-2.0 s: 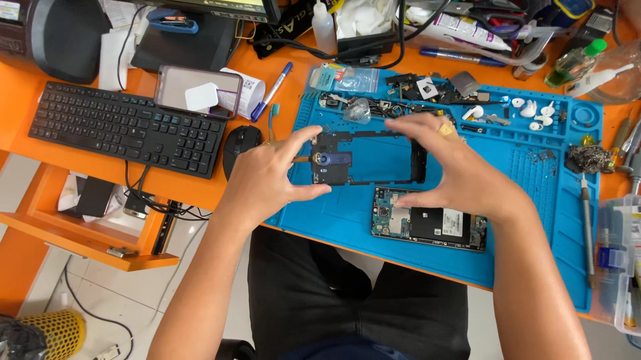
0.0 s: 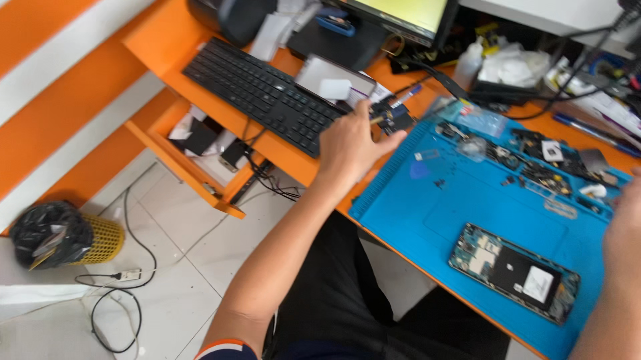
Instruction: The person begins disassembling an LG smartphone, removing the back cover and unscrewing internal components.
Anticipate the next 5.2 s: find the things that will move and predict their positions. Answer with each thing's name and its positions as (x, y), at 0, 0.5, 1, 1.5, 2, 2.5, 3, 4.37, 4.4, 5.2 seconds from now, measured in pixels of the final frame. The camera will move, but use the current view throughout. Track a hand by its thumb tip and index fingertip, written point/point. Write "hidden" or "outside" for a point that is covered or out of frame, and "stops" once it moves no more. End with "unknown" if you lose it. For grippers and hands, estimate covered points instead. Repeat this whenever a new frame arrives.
black phone midframe: (406, 103) (420, 102) (417, 110) stops
brass precision screwdriver: (376, 120) (395, 119) (514, 169) (520, 166) (485, 164) (477, 205) (464, 211) (452, 223) (450, 225) (449, 228)
tiny black and gold phone component: hidden hidden hidden (553, 172) (521, 184) (493, 212) (480, 221) (471, 222) stops
left hand: (406, 134)/(371, 121) (418, 137)/(385, 111) (513, 182)/(500, 172) (515, 178)/(507, 170) (516, 192)/(515, 183) (486, 216)/(498, 211) (469, 225)/(471, 216) (449, 227)/(464, 224) (448, 229)/(463, 226) (450, 226)/(464, 218)
right hand: (634, 187)/(629, 179) (586, 177)/(584, 167) (584, 177)/(581, 172) (564, 182)/(559, 175) (526, 195)/(510, 201) (493, 223)/(485, 226) (492, 220)/(489, 216) (480, 229)/(480, 226) stops

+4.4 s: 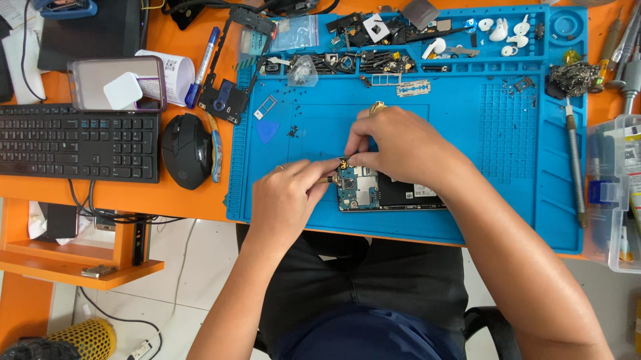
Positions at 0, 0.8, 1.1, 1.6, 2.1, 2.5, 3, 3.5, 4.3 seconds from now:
brass precision screwdriver: (327, 179) (324, 185) (329, 193) (330, 194) (331, 195) (331, 196) (338, 195) (335, 196) (331, 178)

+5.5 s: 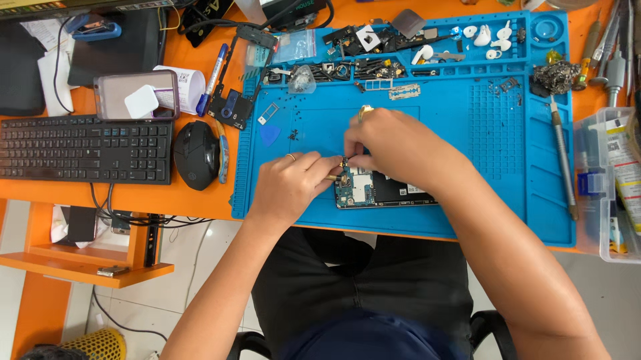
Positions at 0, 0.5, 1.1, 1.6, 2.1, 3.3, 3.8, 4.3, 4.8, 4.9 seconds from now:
brass precision screwdriver: (334, 177) (327, 175) (327, 173) (328, 168) (331, 171) (327, 178) (334, 183) (347, 91) stops
left hand: (333, 171)/(333, 170) (336, 172)/(335, 167) (332, 174)/(333, 165) (327, 173)/(329, 169) (331, 175)/(332, 166) (318, 170)/(339, 170) (334, 176)/(337, 173) (361, 103)/(341, 103) (358, 99)/(351, 100) (363, 94)/(353, 95)
right hand: (357, 166)/(354, 160) (358, 158)/(360, 161) (365, 163)/(358, 162) (347, 177)/(350, 167) (347, 166)/(354, 168) (353, 192)/(353, 164) (354, 195)/(347, 166) (457, 63)/(441, 65) (458, 70)/(443, 70) (450, 70)/(437, 65)

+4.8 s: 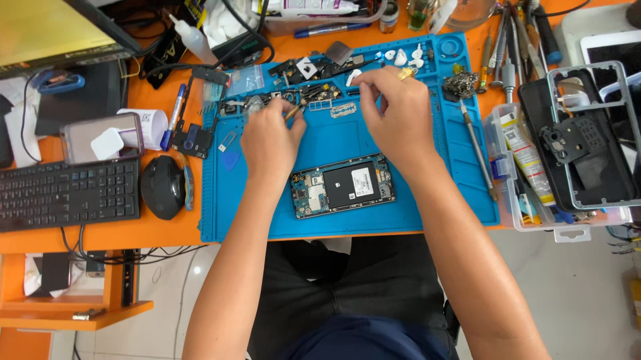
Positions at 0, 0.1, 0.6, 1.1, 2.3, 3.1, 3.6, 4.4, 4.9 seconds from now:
brass precision screwdriver: (293, 111) (293, 113) (292, 113) (327, 181) (368, 166) (368, 186) (332, 180) (257, 213) (251, 216)
small silver shield frame: (319, 105) (319, 105) (319, 105) (319, 105) (319, 105) (319, 105) (319, 105) (315, 106) (233, 193)
left hand: (299, 120)/(293, 122) (302, 116)/(294, 117) (301, 121)/(291, 124) (353, 191)/(348, 193) (374, 170)/(375, 168) (363, 181)/(378, 173) (333, 184)/(352, 163) (253, 202)/(257, 198) (250, 203)/(250, 209)
right hand: (368, 88)/(356, 89) (362, 89)/(352, 86) (374, 107)/(361, 101) (353, 190)/(347, 183) (419, 163)/(397, 163) (409, 163)/(396, 169) (403, 170)/(388, 171) (320, 111)/(320, 107) (240, 190)/(240, 208)

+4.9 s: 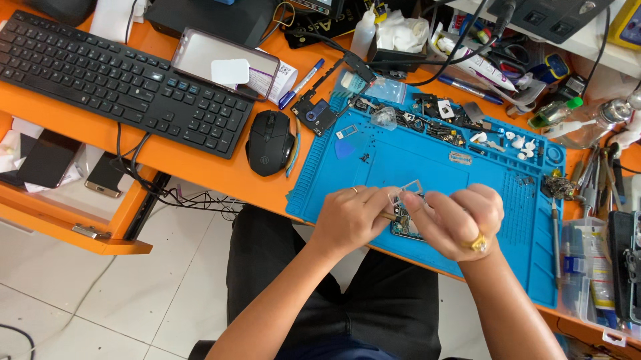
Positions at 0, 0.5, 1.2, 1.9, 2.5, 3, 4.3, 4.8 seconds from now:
brass precision screwdriver: (389, 215) (387, 213) (391, 212) (389, 211) (398, 217) (392, 217) (389, 216) (344, 198)
small silver shield frame: (409, 190) (447, 164) (484, 141) hidden hidden hidden hidden hidden
left hand: (393, 203)/(391, 208) (386, 202)/(400, 198) (388, 200)/(400, 198) (388, 200)/(400, 197) (399, 203)/(412, 202) (397, 207)/(405, 204) (393, 207)/(401, 203) (358, 190)/(359, 179)
right hand: (413, 190)/(414, 207) (452, 165)/(443, 176) (485, 144)/(489, 144) (476, 169)/(478, 165) (480, 169)/(476, 172) (468, 165)/(471, 180) (470, 159)/(468, 177) (477, 153)/(476, 176)

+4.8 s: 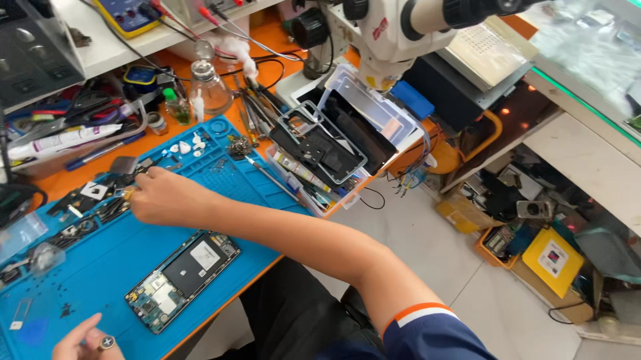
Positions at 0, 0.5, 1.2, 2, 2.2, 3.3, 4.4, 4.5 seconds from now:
brass precision screwdriver: (101, 346) (97, 348) (90, 352) outside outside outside outside outside
right hand: (131, 201)/(154, 214) (120, 212)/(141, 216) (139, 139)/(138, 137) (90, 226)/(82, 224) (112, 221)/(105, 220) (98, 269)/(110, 262) (97, 240)/(104, 241) (96, 239)/(104, 240)

